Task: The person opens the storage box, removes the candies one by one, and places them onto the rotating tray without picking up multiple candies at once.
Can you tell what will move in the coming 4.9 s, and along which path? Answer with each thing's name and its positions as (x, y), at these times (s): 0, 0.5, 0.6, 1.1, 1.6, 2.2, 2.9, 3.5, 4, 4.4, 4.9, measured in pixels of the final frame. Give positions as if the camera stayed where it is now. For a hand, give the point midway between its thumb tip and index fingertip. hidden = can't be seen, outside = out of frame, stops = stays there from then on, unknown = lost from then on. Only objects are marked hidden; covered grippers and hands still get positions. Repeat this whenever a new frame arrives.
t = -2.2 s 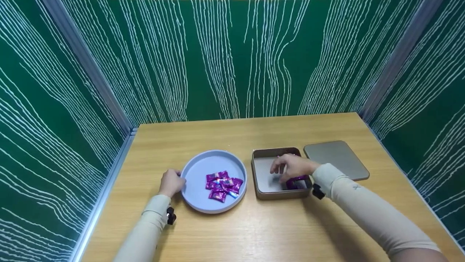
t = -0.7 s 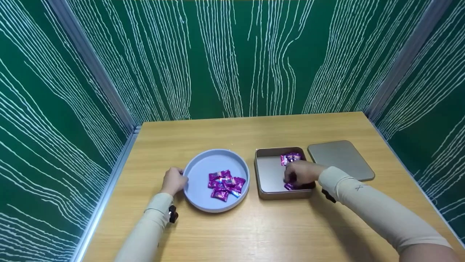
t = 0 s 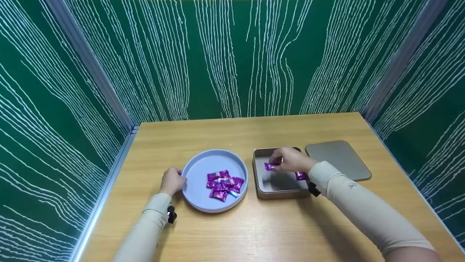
purple wrapped candy: (270, 167) (249, 163) (245, 164) (231, 167) (226, 174) (224, 176) (228, 178) stops
right hand: (281, 167) (260, 165) (256, 166) (242, 168) (235, 173) (235, 175) (258, 161) (283, 161) (296, 163) (301, 161) (303, 163)

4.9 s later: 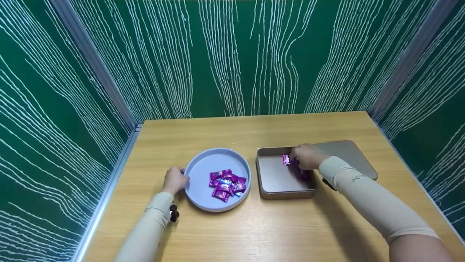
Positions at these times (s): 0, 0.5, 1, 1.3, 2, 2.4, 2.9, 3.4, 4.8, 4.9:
purple wrapped candy: (294, 162) (291, 165) (284, 169) (281, 174) (277, 177) (274, 170) (259, 160) (243, 161) (221, 179) (221, 180)
right hand: (307, 163) (300, 166) (288, 172) (290, 170) (288, 177) (286, 169) (271, 161) (255, 162) (232, 180) (231, 179)

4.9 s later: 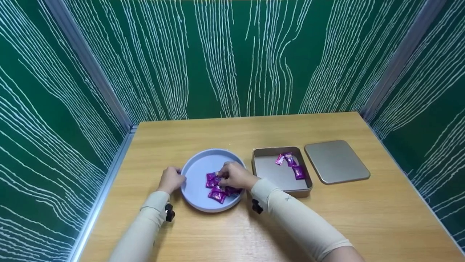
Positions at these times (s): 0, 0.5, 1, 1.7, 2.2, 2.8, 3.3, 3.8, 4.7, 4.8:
left hand: (193, 176) (195, 172) (198, 162) (211, 147) (227, 148) (251, 150) (269, 152) (285, 156) (290, 164) (290, 165)
right hand: (228, 180) (241, 170) (264, 160) (297, 158) (311, 163) (315, 174) stops

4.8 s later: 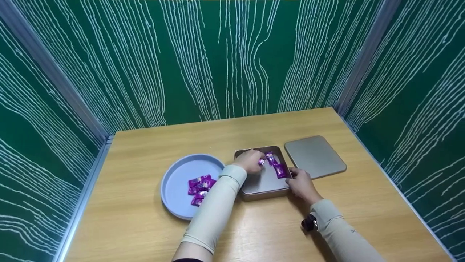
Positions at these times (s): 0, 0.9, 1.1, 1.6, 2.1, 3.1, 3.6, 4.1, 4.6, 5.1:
purple wrapped candy: (261, 162) (260, 163) (261, 165) (260, 175) (259, 179) (259, 177) (253, 168) (237, 164) (222, 166) (212, 174)
left hand: (271, 164) (263, 169) (264, 169) (268, 173) (267, 177) (269, 177) (262, 168) (246, 164) (231, 165) (221, 172)

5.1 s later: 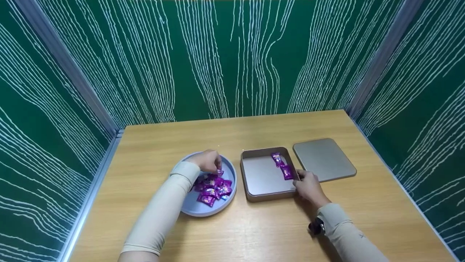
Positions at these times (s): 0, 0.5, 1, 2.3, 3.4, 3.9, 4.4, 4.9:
purple wrapped candy: (287, 172) (287, 172) (287, 172) (287, 172) (288, 175) (279, 182) (275, 186) (274, 185)
left hand: (228, 171) (227, 173) (239, 163) (288, 172) (294, 177) (283, 177) (280, 181) (279, 182)

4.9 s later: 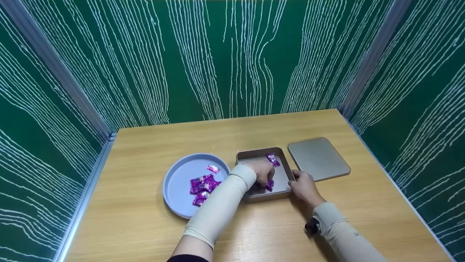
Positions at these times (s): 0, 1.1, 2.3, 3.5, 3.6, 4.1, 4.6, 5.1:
purple wrapped candy: (270, 186) (238, 162) (211, 174) hidden hidden hidden (208, 177) (208, 177)
left hand: (274, 182) (244, 163) (218, 174) (244, 161) (249, 161) (267, 161) (277, 162) (280, 164)

